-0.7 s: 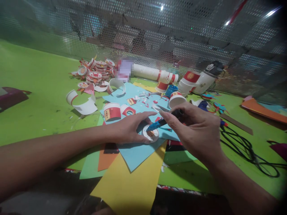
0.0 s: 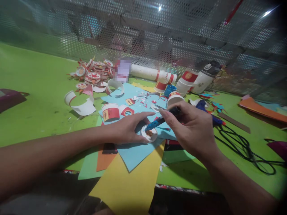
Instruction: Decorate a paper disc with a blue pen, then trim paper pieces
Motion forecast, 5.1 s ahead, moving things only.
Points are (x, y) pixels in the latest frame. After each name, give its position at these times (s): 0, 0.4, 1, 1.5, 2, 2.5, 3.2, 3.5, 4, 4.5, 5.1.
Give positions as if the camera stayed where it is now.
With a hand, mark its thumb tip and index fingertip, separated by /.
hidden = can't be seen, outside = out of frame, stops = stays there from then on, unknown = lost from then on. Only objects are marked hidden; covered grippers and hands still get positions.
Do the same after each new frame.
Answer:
blue and black pen: (161, 120) (164, 120) (159, 122) (182, 112) (193, 94) (183, 71) (178, 78) (179, 77) (182, 78) (178, 80) (184, 79)
right hand: (162, 111)/(167, 117) (163, 112)/(167, 118) (158, 115)/(166, 121) (191, 92)/(195, 108) (209, 79)/(201, 84) (184, 63)/(185, 64) (174, 76)/(177, 75) (178, 73)/(180, 71) (180, 72)/(181, 72) (176, 76)/(176, 76) (183, 73)/(184, 73)

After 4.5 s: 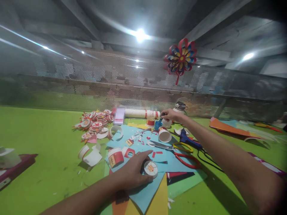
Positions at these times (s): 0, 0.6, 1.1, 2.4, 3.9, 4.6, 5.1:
blue and black pen: (161, 118) (165, 117) (172, 115) (164, 150) (160, 155) stops
right hand: (159, 117)/(159, 115) (163, 114)/(164, 113) (173, 109)/(173, 110) (166, 142)/(167, 145) (160, 152)/(162, 153) stops

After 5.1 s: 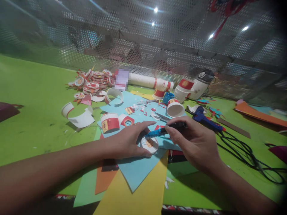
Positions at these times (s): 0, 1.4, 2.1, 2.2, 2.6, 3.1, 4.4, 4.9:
blue and black pen: (165, 130) (167, 131) (166, 131) (166, 131) (166, 131) (169, 131) (172, 133) (172, 129)
right hand: (166, 128)/(168, 128) (170, 129)/(171, 130) (168, 128)/(170, 129) (168, 127)/(170, 128) (169, 127)/(172, 130) (170, 126)/(174, 130) (175, 127)/(179, 131) (179, 118)/(179, 124)

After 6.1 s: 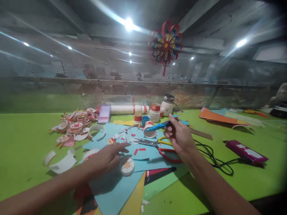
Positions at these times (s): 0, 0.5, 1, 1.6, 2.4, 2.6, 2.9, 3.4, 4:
blue and black pen: (163, 125) (174, 117) (174, 118) (146, 119) (136, 139) (133, 141) (139, 140) (140, 145) (141, 141)
small blue paint jar: (145, 120) (144, 119) (143, 118) (126, 138) (128, 147) (126, 145) (126, 146) stops
right hand: (169, 115)/(172, 123) (183, 108)/(184, 117) (183, 108)/(182, 116) (150, 115)/(152, 117) (139, 136)/(139, 137) (137, 139)/(137, 140) (143, 139)/(142, 140) (144, 147)/(142, 146) (144, 137)/(145, 138)

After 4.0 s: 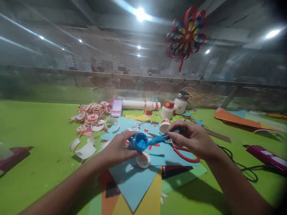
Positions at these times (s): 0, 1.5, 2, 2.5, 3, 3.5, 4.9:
blue and black pen: (164, 137) (171, 138) (172, 143) (171, 132) (167, 128) (165, 126) (160, 136)
small blue paint jar: (140, 142) (139, 146) (139, 147) (139, 146) (130, 135) (111, 130) (122, 132)
left hand: (139, 153)/(143, 136) (143, 159)/(144, 147) (142, 159)/(144, 150) (142, 160)/(142, 150) (134, 145)/(132, 138) (116, 135)/(115, 127) (120, 130)/(114, 125)
right hand: (168, 134)/(168, 134) (176, 140)/(174, 135) (179, 145)/(175, 142) (176, 129)/(175, 128) (170, 122)/(171, 125) (170, 123)/(170, 123) (159, 129)/(164, 137)

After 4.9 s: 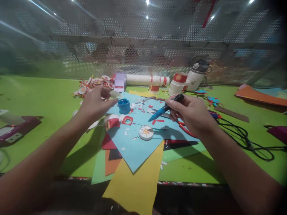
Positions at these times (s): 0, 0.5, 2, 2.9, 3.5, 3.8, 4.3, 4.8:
blue and black pen: (165, 108) (165, 113) (153, 120) (156, 119) (154, 120) (161, 116) (155, 120) (152, 119)
left hand: (121, 102)/(114, 98) (146, 139)/(149, 113) (146, 141)/(148, 116) (147, 141)/(147, 116) (146, 140)/(147, 117) (147, 140)/(147, 116) (147, 140)/(148, 116) (146, 139)/(150, 119)
right hand: (165, 101)/(170, 109) (164, 107)/(166, 112) (152, 119)/(154, 119) (155, 117)/(157, 118) (151, 119)/(155, 121) (158, 112)/(162, 117) (153, 116)/(157, 120) (148, 117)/(154, 121)

